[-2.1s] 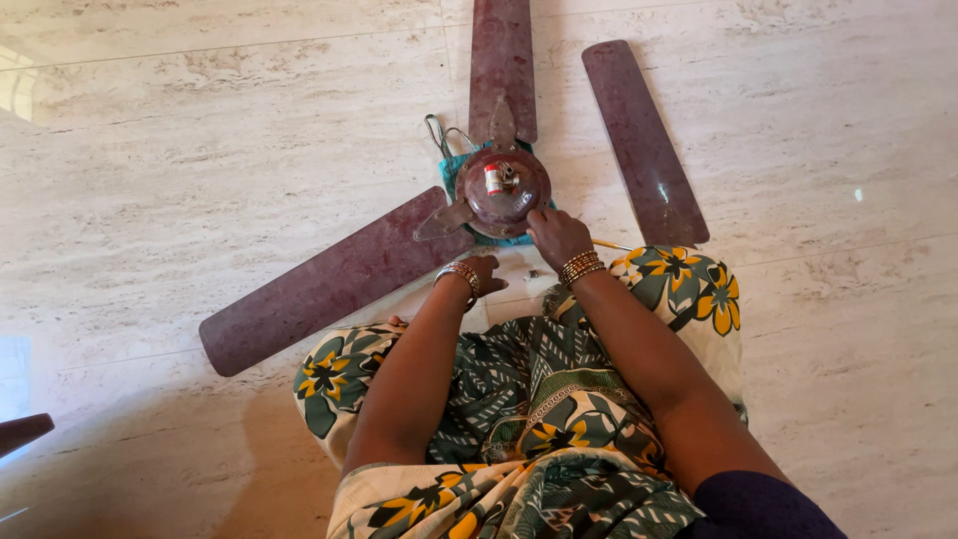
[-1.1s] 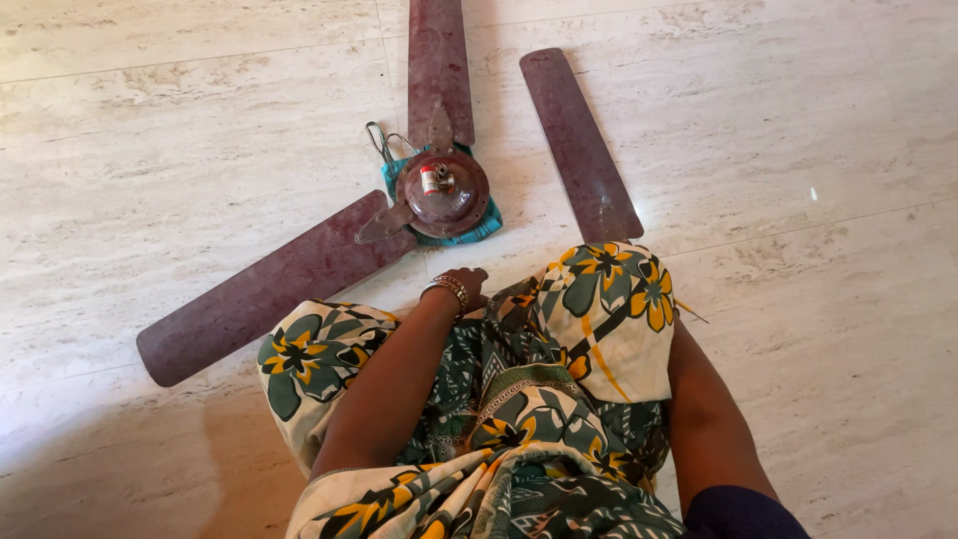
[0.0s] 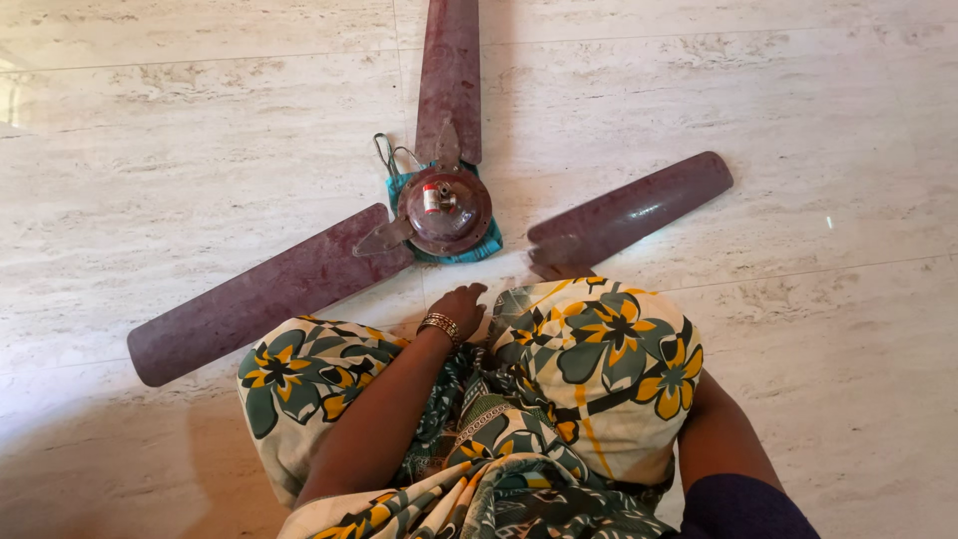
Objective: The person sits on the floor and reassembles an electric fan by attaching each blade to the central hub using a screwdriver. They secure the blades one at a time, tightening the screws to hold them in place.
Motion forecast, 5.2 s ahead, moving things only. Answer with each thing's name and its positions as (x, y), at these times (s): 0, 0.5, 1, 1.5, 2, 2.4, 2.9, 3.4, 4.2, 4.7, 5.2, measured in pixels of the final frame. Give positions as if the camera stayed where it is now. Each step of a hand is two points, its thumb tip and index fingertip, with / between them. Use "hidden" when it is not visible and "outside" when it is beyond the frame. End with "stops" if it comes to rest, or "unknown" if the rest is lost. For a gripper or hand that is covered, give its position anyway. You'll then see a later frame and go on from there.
maroon fan blade: (632, 210) (605, 202) (597, 213) (583, 231) (592, 232) (601, 249) (592, 263) (577, 265) stops
green-handled screwdriver: hidden (664, 290) (657, 273) (665, 261) (589, 233) (612, 231) (615, 249) (597, 249) (596, 253) (592, 252) (588, 250)
maroon fan hub with two blades: (445, 210) (445, 210) (445, 210) (445, 210) (427, 216) (419, 216) (415, 212) (413, 210) (416, 212) stops
left hand: (485, 309)/(484, 285) (531, 306)/(523, 335) (522, 325)/(518, 342) (510, 322)/(508, 327) (430, 266)/(445, 273) (430, 260)/(445, 267) (430, 253)/(448, 259) (430, 252)/(447, 258) (433, 257)/(449, 262) (446, 269)/(455, 269) (461, 280)/(463, 266)
right hand: (572, 290)/(572, 266) (602, 265)/(599, 230) (606, 252)/(596, 227) (581, 249)/(580, 222) (531, 242)/(531, 196) (548, 244)/(555, 215) (542, 221)/(556, 227) (526, 223)/(539, 231) stops

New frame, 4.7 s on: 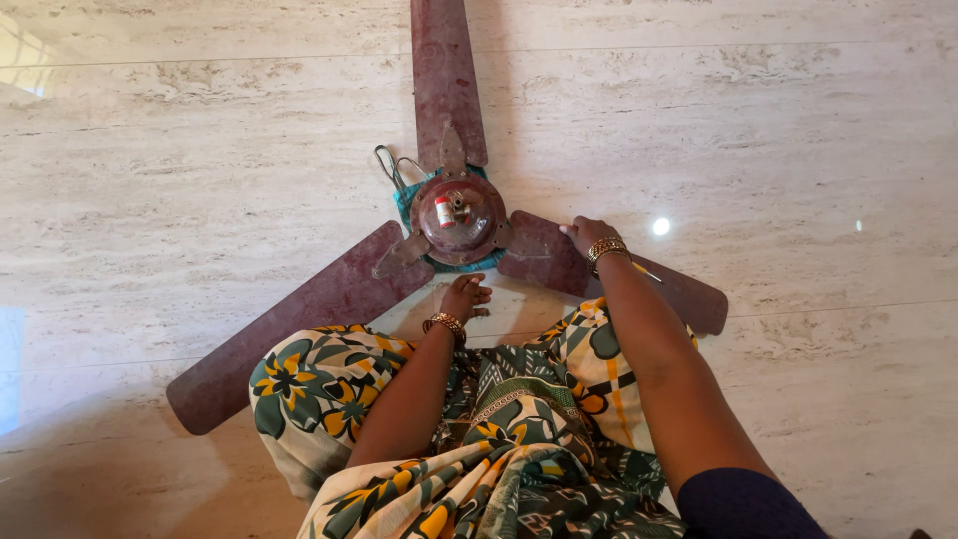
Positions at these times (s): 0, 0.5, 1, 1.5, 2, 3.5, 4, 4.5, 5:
green-handled screwdriver: (629, 260) (624, 258) (617, 254) (590, 224) (525, 265) (441, 202) (437, 180) (438, 184) (448, 196)
small metal screw: (486, 310) (486, 310) (486, 310) (486, 310) (486, 310) hidden (562, 211) (522, 223) (517, 225)
left hand: (480, 272)/(488, 272) (495, 284)/(497, 269) (496, 285)/(497, 269) (469, 256)/(472, 248) (430, 236)/(432, 214) (437, 200)/(443, 193) (449, 185)/(443, 176) (449, 187)/(443, 178) (457, 197)/(454, 188)
right hand: (560, 226)/(576, 231) (559, 224)/(576, 229) (560, 215)/(574, 221) (563, 214)/(574, 210) (566, 229)/(556, 219) (540, 258)/(538, 263) (564, 222)/(557, 219) (524, 226)/(528, 223) (520, 228)/(522, 222)

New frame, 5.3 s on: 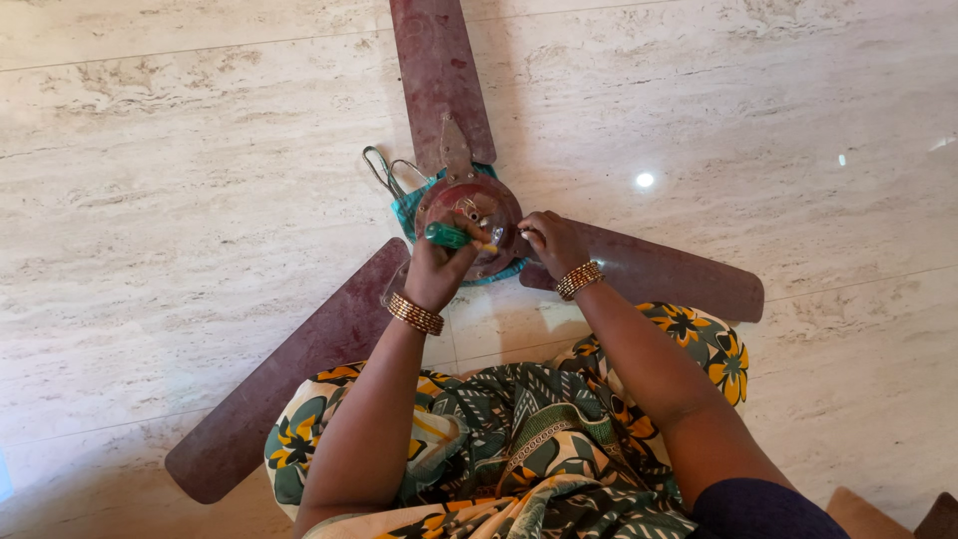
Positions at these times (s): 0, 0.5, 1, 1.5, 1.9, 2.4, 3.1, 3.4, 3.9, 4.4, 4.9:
green-handled screwdriver: (463, 240) (523, 312) (521, 309) stops
left hand: (476, 247)/(477, 236) (531, 317)/(538, 297) (529, 307)/(535, 286) (526, 305)/(534, 286) (530, 307)/(536, 287) (528, 304)/(535, 286) stops

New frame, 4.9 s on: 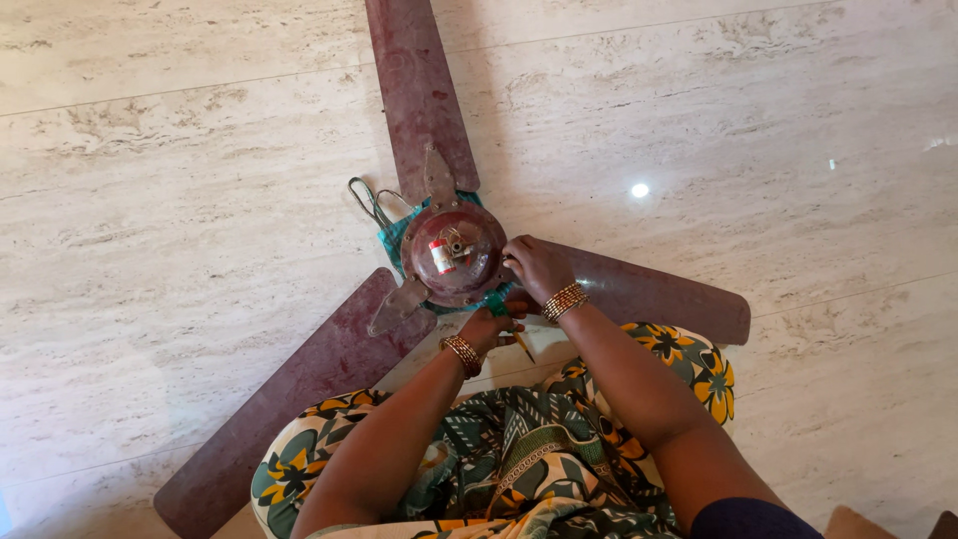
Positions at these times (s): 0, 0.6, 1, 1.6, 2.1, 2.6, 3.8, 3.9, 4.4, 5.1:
right hand: (505, 261)/(510, 253) (503, 260)/(508, 254) (504, 261)/(509, 254) (508, 261)/(509, 251) (507, 262)/(511, 253) (537, 247)/(532, 247) (506, 279)/(503, 275) stops

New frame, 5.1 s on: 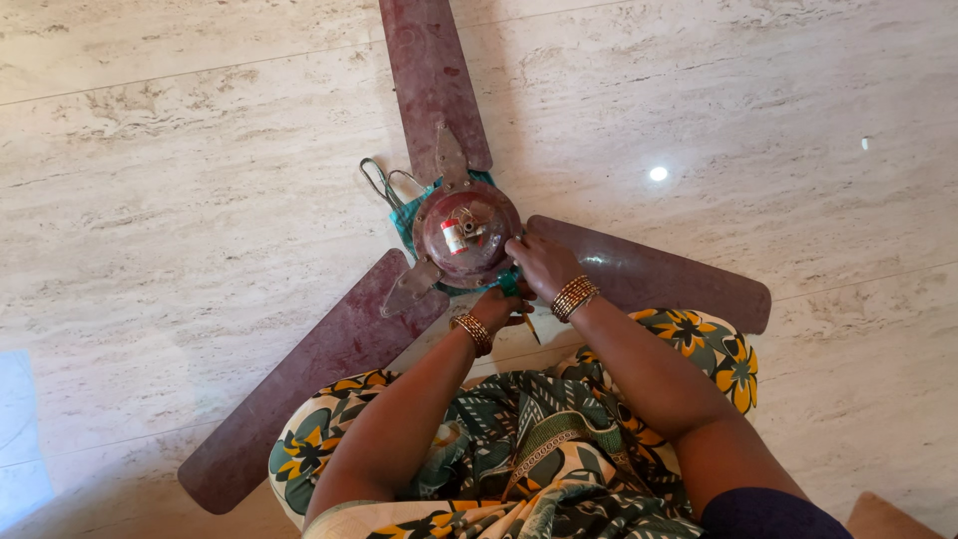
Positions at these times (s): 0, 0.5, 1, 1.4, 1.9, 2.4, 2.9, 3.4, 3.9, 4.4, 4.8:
green-handled screwdriver: (519, 304) (520, 305) (520, 303) (520, 304) (520, 305) (521, 306) (519, 307) (517, 306) (515, 310) (518, 249) (530, 237)
left hand: (526, 302)/(533, 291) (525, 302)/(532, 292) (526, 304)/(533, 291) (525, 301)/(534, 288) (524, 302)/(533, 291) (526, 303)/(534, 290) (524, 304)/(534, 291) (522, 307)/(532, 291) (522, 308)/(532, 297) (528, 256)/(533, 236) (526, 250)/(527, 224)
right hand: (518, 257)/(517, 251) (507, 261)/(519, 248) (510, 258)/(525, 253) (511, 247)/(530, 244) (522, 243)/(520, 235) (519, 242)/(522, 235) (516, 244)/(526, 233) (512, 244)/(526, 237) (525, 234)/(536, 230) (528, 259)/(530, 223) (536, 248)/(539, 217)

